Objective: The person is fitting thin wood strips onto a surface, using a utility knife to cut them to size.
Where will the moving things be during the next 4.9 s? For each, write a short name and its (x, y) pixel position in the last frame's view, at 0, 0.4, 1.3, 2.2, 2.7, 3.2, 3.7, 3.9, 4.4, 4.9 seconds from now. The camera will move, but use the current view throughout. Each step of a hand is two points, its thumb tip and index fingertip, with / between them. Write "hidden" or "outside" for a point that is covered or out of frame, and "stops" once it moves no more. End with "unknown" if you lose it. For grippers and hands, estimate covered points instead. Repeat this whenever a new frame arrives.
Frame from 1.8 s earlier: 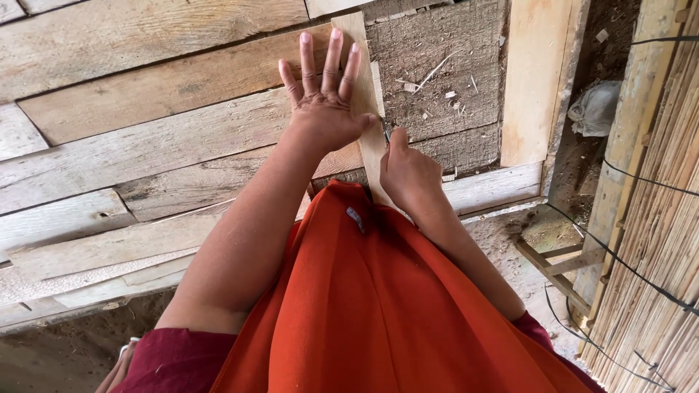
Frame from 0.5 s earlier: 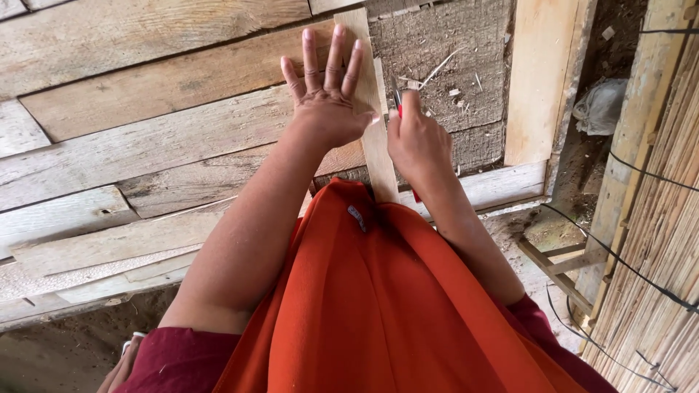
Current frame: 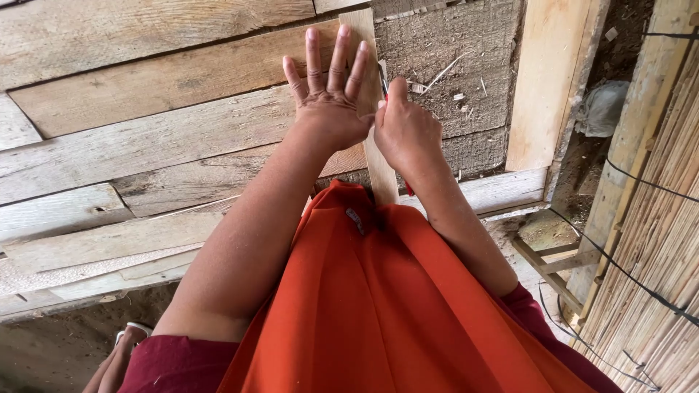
red utility knife: (387, 94) (389, 114) (384, 100) (387, 109) (388, 122) (403, 121) (394, 115) (392, 116) (388, 98) (384, 93)
right hand: (388, 102)/(394, 102) (386, 125)/(397, 123) (383, 106)/(393, 96) (386, 120)/(395, 121) (389, 134)/(397, 133) (400, 124)/(410, 109) (387, 113)/(399, 96) (376, 126)/(399, 97) (387, 102)/(396, 96) (383, 100)/(392, 101)

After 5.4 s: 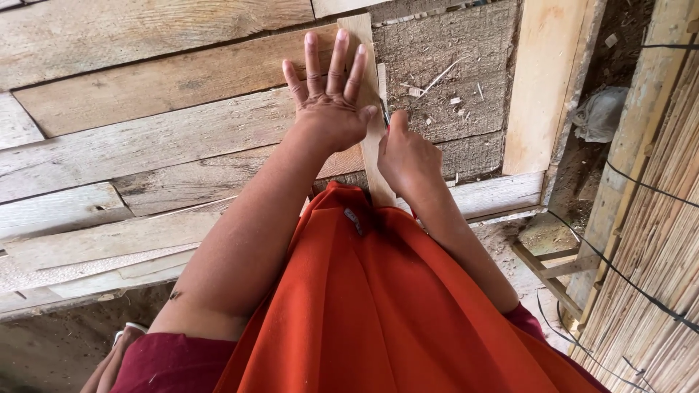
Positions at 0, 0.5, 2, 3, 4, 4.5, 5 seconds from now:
red utility knife: (388, 121) (387, 133) stops
right hand: (386, 132)/(396, 133) (390, 146)/(398, 147) (395, 147)/(405, 149) (391, 146)/(401, 144) (391, 144)/(400, 141) stops

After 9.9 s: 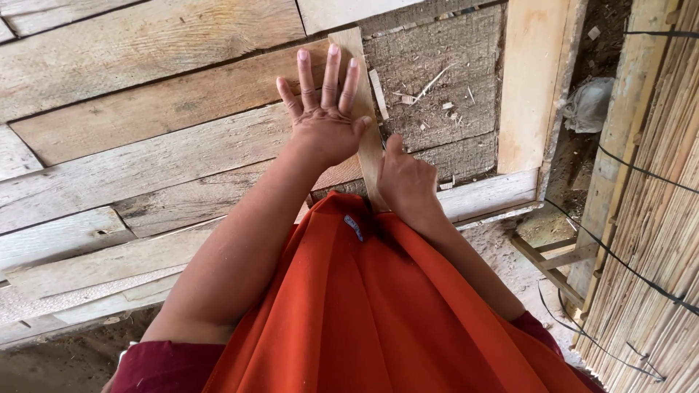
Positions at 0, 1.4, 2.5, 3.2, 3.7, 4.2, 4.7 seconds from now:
red utility knife: (384, 145) (448, 123) (378, 129) (372, 130) (383, 132) (376, 120) (373, 124)
long narrow pale wood strip: (366, 121) (431, 99) (431, 88) stops
left hand: (370, 115)/(353, 61) (340, 130)/(322, 81) (366, 115)/(353, 73) (368, 109)/(356, 69) (362, 108)/(349, 69) (367, 111)/(356, 68) (369, 106)/(352, 66)
right hand: (386, 154)/(395, 157) (420, 122)/(454, 109) (380, 136)/(384, 128) (374, 142)/(382, 139) (385, 140)/(392, 134) (379, 129)/(386, 118) (375, 137)/(383, 133)

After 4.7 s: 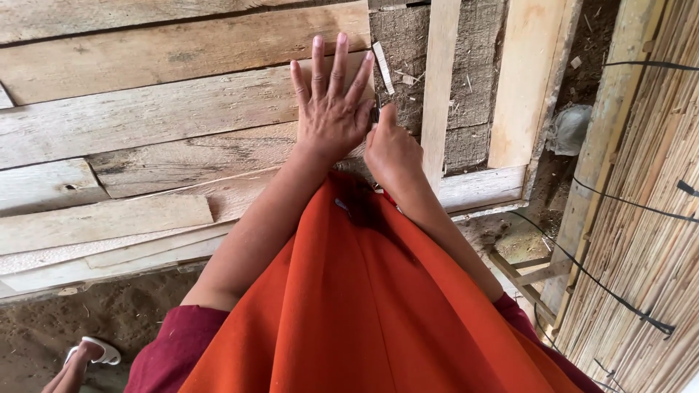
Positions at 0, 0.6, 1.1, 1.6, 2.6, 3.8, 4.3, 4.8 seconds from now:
red utility knife: (376, 114) (381, 128) (374, 116) (383, 115) (372, 124) (410, 146) (399, 146) (381, 133)
left hand: (373, 94)/(362, 51) (370, 95)/(361, 51) (371, 94)/(360, 50) (369, 97)/(358, 51) (366, 96)/(356, 52) (344, 102)/(344, 51) (359, 140)/(354, 99) (363, 142)/(359, 101)
right hand: (377, 126)/(384, 123) (384, 140)/(391, 138) (378, 125)/(386, 119) (381, 104)/(388, 93) (375, 141)/(385, 136) (404, 144)/(411, 144) (397, 148)/(396, 143) (381, 137)/(382, 133)

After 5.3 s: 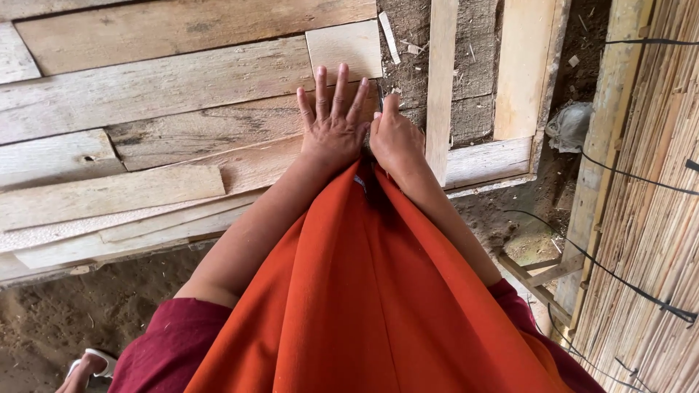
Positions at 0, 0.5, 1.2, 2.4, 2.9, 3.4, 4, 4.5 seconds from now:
red utility knife: (381, 107) (381, 131) (380, 107) (380, 109) (381, 129) (385, 108) (380, 141) (381, 112)
right hand: (380, 115)/(389, 108) (383, 138)/(392, 131) (381, 119)/(383, 115) (378, 122)/(383, 116) (382, 147)/(391, 139) (386, 119)/(397, 107) (384, 157)/(392, 153) (383, 122)/(391, 116)

